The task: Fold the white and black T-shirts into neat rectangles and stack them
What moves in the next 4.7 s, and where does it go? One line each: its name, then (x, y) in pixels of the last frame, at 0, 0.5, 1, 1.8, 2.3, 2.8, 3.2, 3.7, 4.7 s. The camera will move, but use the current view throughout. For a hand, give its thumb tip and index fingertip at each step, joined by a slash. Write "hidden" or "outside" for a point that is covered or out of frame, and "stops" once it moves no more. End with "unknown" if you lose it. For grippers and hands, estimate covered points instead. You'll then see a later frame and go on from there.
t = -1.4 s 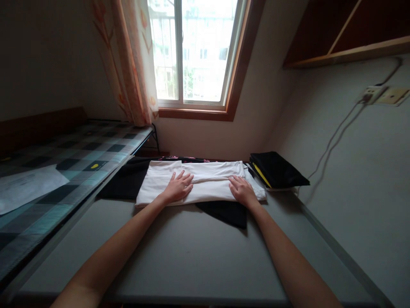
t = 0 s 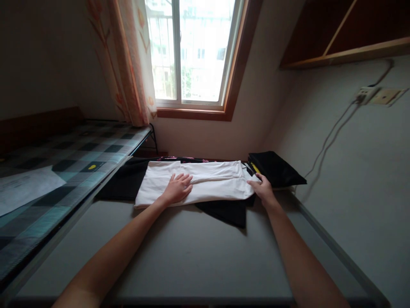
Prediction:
white T-shirt: (197, 182) (198, 182) (186, 180) (183, 182) stops
left hand: (191, 186)/(194, 178) (192, 186)/(194, 178) (190, 171)/(190, 165) (189, 168)/(187, 163) (197, 163)/(194, 163) unknown
right hand: (247, 180)/(254, 173) (248, 177)/(252, 171) (197, 199)/(185, 190) (225, 194)/(219, 188) (222, 194)/(218, 190) (218, 193)/(212, 188) (205, 194)/(201, 192) (217, 193)/(209, 186) (207, 202)/(199, 194)

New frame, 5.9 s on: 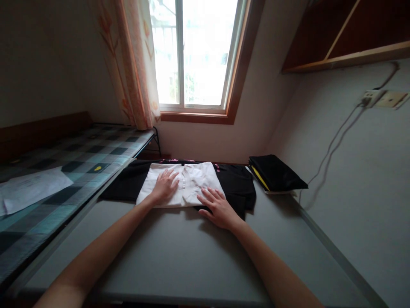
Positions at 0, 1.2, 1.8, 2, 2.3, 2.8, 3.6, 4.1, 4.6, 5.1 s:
white T-shirt: (183, 184) (183, 184) (203, 187) (204, 190) (204, 190) (180, 191) stops
left hand: (179, 181)/(180, 174) (150, 180)/(145, 183) (165, 184)/(160, 179) (170, 191)/(167, 183) (170, 192)/(168, 184) (164, 173)/(171, 178) (168, 185)/(170, 182) (166, 185)/(169, 179) (165, 184)/(168, 180) (181, 200)/(184, 194)
right hand: (200, 212)/(197, 197) (211, 177)/(213, 180) (229, 173)/(230, 175) (233, 181)/(235, 183) (232, 182)/(234, 181) (182, 176)/(180, 170) (201, 188)/(198, 186) (206, 192)/(203, 193) (199, 193)/(200, 187) (195, 195)/(196, 186)

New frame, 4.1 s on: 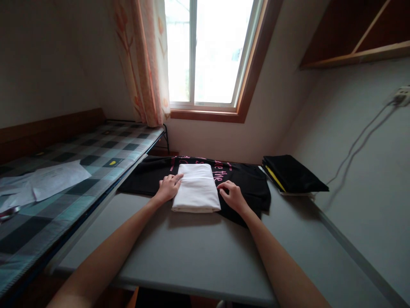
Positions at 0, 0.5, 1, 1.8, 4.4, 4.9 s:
white T-shirt: (196, 187) (196, 188) (197, 188) (195, 185) (305, 129) (294, 171)
left hand: (180, 181)/(182, 176) (179, 180)/(181, 176) (197, 196)/(200, 191) (200, 206)/(204, 203) (190, 187)/(188, 193) (191, 188)/(188, 193)
right hand: (220, 190)/(217, 190) (214, 190)/(213, 185) (210, 192)/(210, 184) (213, 183)/(212, 180) (328, 121)/(325, 120) (297, 176)/(317, 177)

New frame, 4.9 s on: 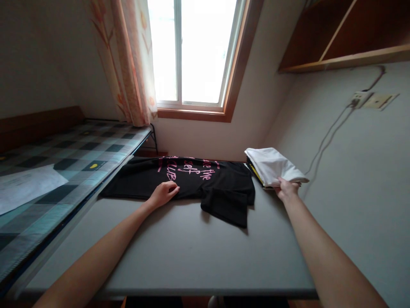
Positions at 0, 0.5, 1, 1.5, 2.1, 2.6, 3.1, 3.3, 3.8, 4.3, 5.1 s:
black T-shirt with pink lettering: (189, 180) (189, 180) (189, 180) (189, 179) (188, 173) (187, 168) (187, 163) stops
left hand: (179, 188)/(177, 193) (179, 188)/(177, 193) (181, 190)/(180, 182) (159, 179)/(146, 172) (164, 171)/(152, 164) unknown
right hand: (277, 171)/(293, 171) (283, 182)/(301, 181) (231, 186)/(230, 183) (224, 199)/(227, 185) (219, 181)/(223, 173) (216, 170)/(219, 163) (215, 164)/(218, 159) (216, 161)/(219, 159) (218, 158)/(219, 161) (217, 155)/(218, 155) (223, 167)/(222, 169)

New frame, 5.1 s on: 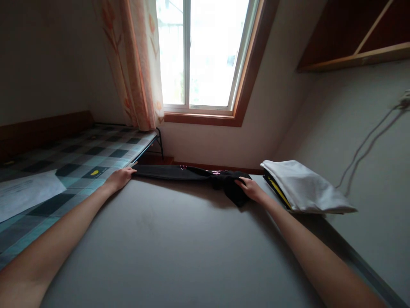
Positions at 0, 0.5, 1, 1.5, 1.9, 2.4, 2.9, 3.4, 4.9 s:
black T-shirt with pink lettering: (192, 175) (193, 176) (190, 185) (192, 185) (192, 188) (193, 188) (197, 188) stops
left hand: (132, 175)/(138, 174) (113, 177)/(122, 173) (120, 197)/(119, 195) (117, 198)/(125, 192) (108, 196)/(114, 194) (124, 197)/(132, 189) (115, 196)/(124, 192) (120, 195)/(128, 191) (120, 194)/(127, 190)
right hand: (235, 181)/(233, 182) (249, 189)/(245, 187) (256, 204)/(251, 193) (249, 216)/(245, 209) (260, 238)/(259, 240) (259, 232)/(262, 242) (249, 180)/(247, 175) (244, 173)/(241, 171) (254, 249)/(253, 245)

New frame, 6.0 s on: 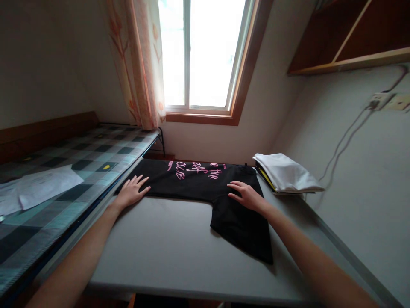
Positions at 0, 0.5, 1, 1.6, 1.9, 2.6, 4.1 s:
left hand: (149, 188)/(147, 178) (146, 185)/(142, 178) (154, 194)/(155, 184) (161, 194)/(165, 195) (160, 196)/(162, 198) (146, 187)/(142, 179) (177, 190)/(178, 191)
right hand: (230, 194)/(227, 187) (229, 190)/(229, 180) (239, 189)/(239, 182) (259, 192)/(263, 194) (262, 196)/(266, 196) (260, 199)/(260, 191) (252, 182)/(251, 181)

